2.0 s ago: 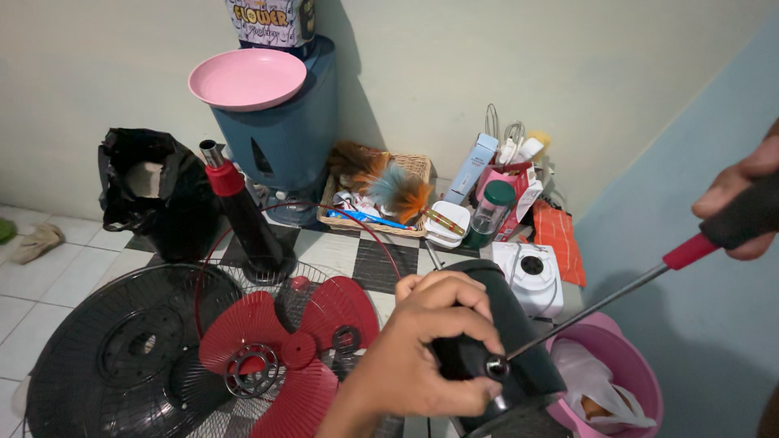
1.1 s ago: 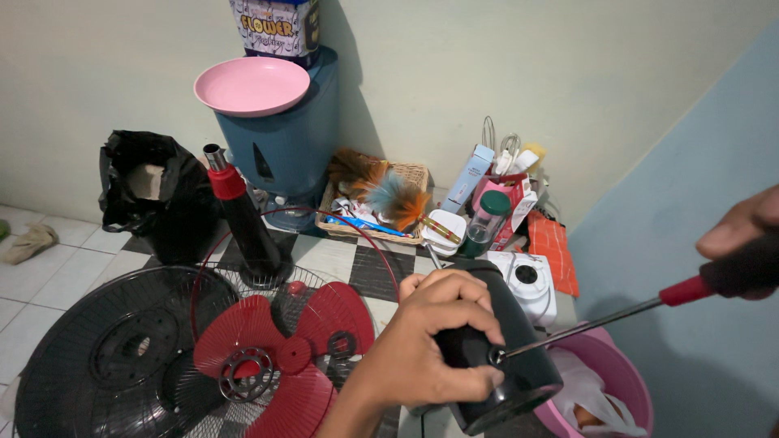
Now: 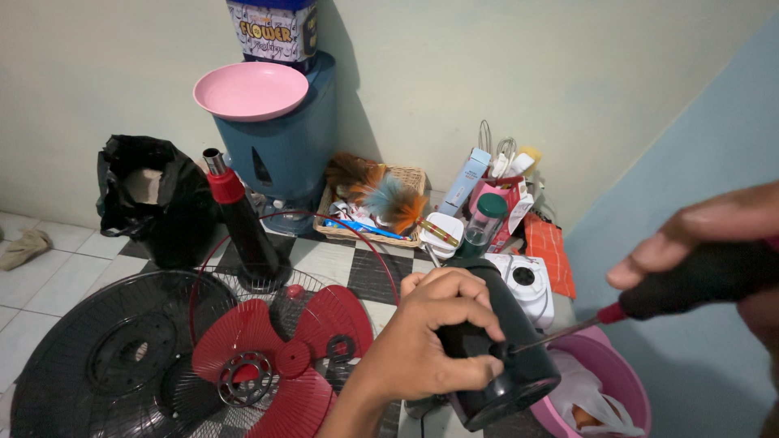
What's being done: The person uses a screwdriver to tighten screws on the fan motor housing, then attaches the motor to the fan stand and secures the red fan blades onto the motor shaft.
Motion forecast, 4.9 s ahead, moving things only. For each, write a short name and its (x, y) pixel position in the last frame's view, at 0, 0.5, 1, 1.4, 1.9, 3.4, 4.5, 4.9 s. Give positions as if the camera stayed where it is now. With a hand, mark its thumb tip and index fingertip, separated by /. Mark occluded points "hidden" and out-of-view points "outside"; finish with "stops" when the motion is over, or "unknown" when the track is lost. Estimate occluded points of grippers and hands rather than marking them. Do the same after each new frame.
red and black screwdriver: (611, 314) (647, 301) (699, 304) (682, 335) (641, 379) (623, 376) (603, 338) (600, 328)
left hand: (493, 378)/(490, 343) (505, 378)/(507, 343) (504, 388)/(505, 345) (502, 392)/(506, 350) (503, 389)/(504, 346) (503, 384)/(504, 344) (499, 359)/(497, 329) (498, 363)/(492, 331)
right hand: (704, 292)/(688, 218) (754, 289)/(711, 227) (757, 321)/(704, 275) (750, 347)/(696, 307) (735, 374)/(687, 341) (720, 366)/(680, 352) (720, 333)/(673, 308) (710, 322)/(669, 295)

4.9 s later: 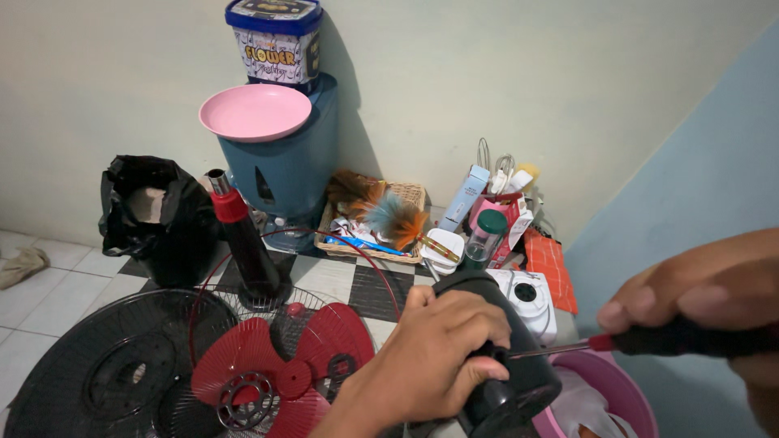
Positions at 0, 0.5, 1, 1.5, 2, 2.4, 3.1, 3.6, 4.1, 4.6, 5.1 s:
red and black screwdriver: (602, 343) (611, 328) (602, 326) (641, 336) (598, 336) (583, 331) (544, 280) (543, 268) (539, 269) (542, 273) (535, 259)
small black oscillation knob: (499, 355) (497, 359) (489, 358) (489, 360) (488, 359) (487, 358) (485, 353) (484, 352) (484, 352) (484, 350) (480, 344)
left hand: (503, 379)/(496, 347) (498, 380)/(494, 351) (492, 388)/(488, 354) (491, 386)/(489, 357) (489, 385)/(486, 354) (491, 385)/(487, 355) (488, 382)/(479, 349) (489, 381)/(478, 349) (491, 379)/(478, 348) (491, 379)/(479, 347) (485, 369)/(473, 339)
right hand: (710, 335)/(668, 310) (734, 317)/(713, 261) (712, 328)/(709, 266) (724, 315)/(708, 261) (702, 329)/(689, 280) (686, 325)/(684, 257) (614, 228)/(614, 180) (606, 207)/(607, 173) (625, 214)/(603, 172) (616, 208)/(619, 193) (612, 194)/(578, 159)

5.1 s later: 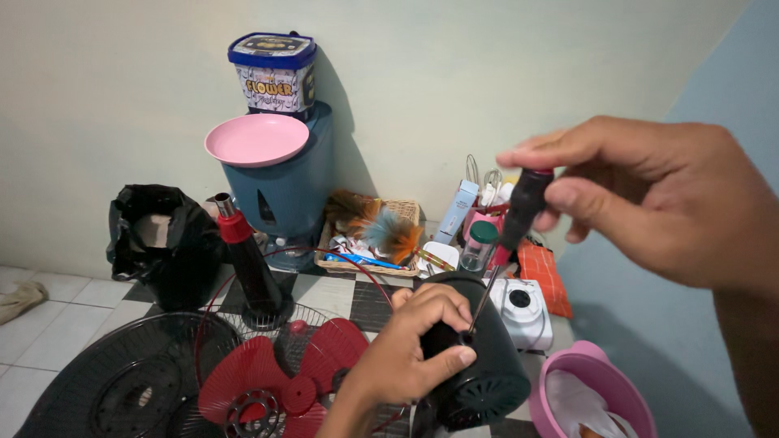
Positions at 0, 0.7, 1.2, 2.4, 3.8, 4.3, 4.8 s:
red and black screwdriver: (503, 253) (492, 254) (482, 238) (481, 246) (499, 236) (497, 238) (521, 219)
black fan motor housing: (471, 349) (463, 340) stops
small black oscillation knob: (465, 338) (453, 326) (450, 318) (454, 316) stops
left hand: (471, 361)/(459, 333) (459, 348)/(446, 322) (456, 338)/(443, 316) (460, 337)/(446, 315) (458, 332)/(446, 311) (459, 332)/(448, 311) (463, 337)/(451, 316)
right hand: (562, 193)/(532, 165) (533, 207)/(506, 172) (524, 191)/(476, 156) (497, 202)/(453, 199) (485, 189)/(499, 195) (481, 175)/(491, 195) (505, 108)/(552, 175)

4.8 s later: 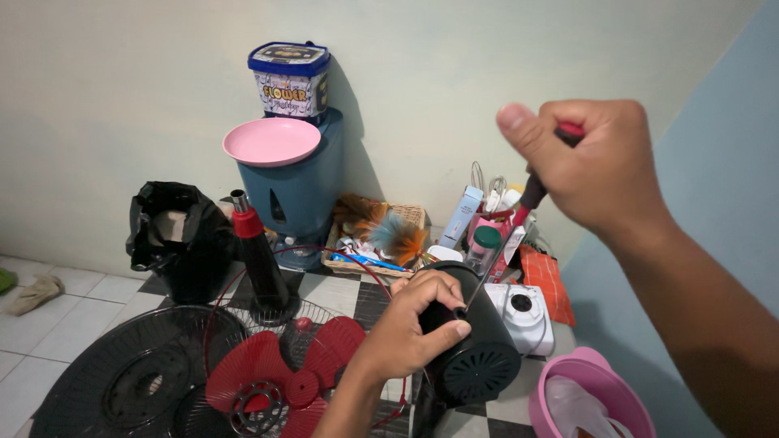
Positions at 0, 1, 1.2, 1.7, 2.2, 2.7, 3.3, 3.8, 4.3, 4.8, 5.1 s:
black fan motor housing: (467, 333) (454, 353) (410, 345) (375, 359) (375, 359) (388, 360) (446, 323) (478, 327) (490, 350) (474, 350) (472, 353)
small black oscillation knob: (460, 313) (435, 317) (413, 327) (370, 346) (339, 359) (343, 358) (374, 317) (383, 297) (418, 330) (424, 342) (423, 343)
left hand: (465, 331)/(453, 311) (436, 332)/(432, 319) (417, 346)/(420, 339) (336, 366)/(344, 362) (328, 354)/(342, 362) (332, 351)/(348, 357) (374, 322)/(374, 314) (382, 301)/(389, 295) (427, 343)/(428, 332) (426, 355)/(426, 328) (423, 351)/(427, 330)
right hand: (507, 112)/(550, 175) (480, 329)/(472, 285) (468, 367)/(470, 330) (447, 428)/(458, 397) (425, 437)/(443, 413) (411, 409)/(416, 402) (443, 382)/(438, 356) (447, 346)/(450, 311) (458, 371)/(456, 330) (467, 360)/(468, 325) (466, 362)/(467, 330)

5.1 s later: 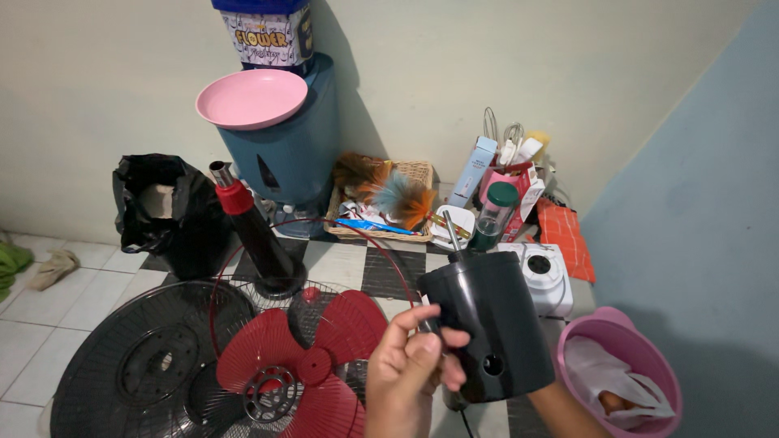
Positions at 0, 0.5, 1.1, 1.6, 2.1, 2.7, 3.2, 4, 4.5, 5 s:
small black oscillation knob: (430, 327) (455, 348) (467, 356) (481, 364) (488, 375) (487, 380) (488, 377) (481, 373) (483, 369) (492, 367)
left hand: (430, 338)/(434, 310) (461, 364)/(445, 345) (471, 367)/(462, 351) (480, 381)/(478, 370) (486, 388)/(480, 369) (486, 398)/(477, 368) (489, 393)/(478, 368) (488, 384)/(468, 364) (492, 379)/(473, 364) (499, 377)/(479, 367)

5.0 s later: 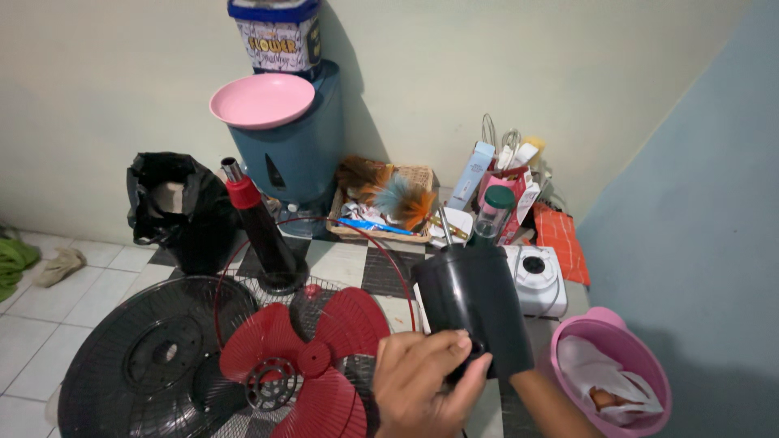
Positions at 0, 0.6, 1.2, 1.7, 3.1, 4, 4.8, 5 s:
red and black screwdriver: hidden hidden hidden hidden (522, 262) (593, 292) stops
black fan motor housing: hidden (466, 295) (452, 269) (449, 269) (457, 279) (456, 270) (464, 276) (470, 287)
small black oscillation knob: (476, 348) (506, 356) (495, 357) (498, 377) (469, 322) (466, 302) (473, 314) (473, 314)
left hand: (483, 358)/(463, 347) (493, 347)/(474, 335) (473, 328)/(457, 317) (473, 339)/(458, 325) (467, 321)/(448, 307) (474, 313)/(452, 298) (452, 234)/(438, 198) (457, 243)/(452, 218)

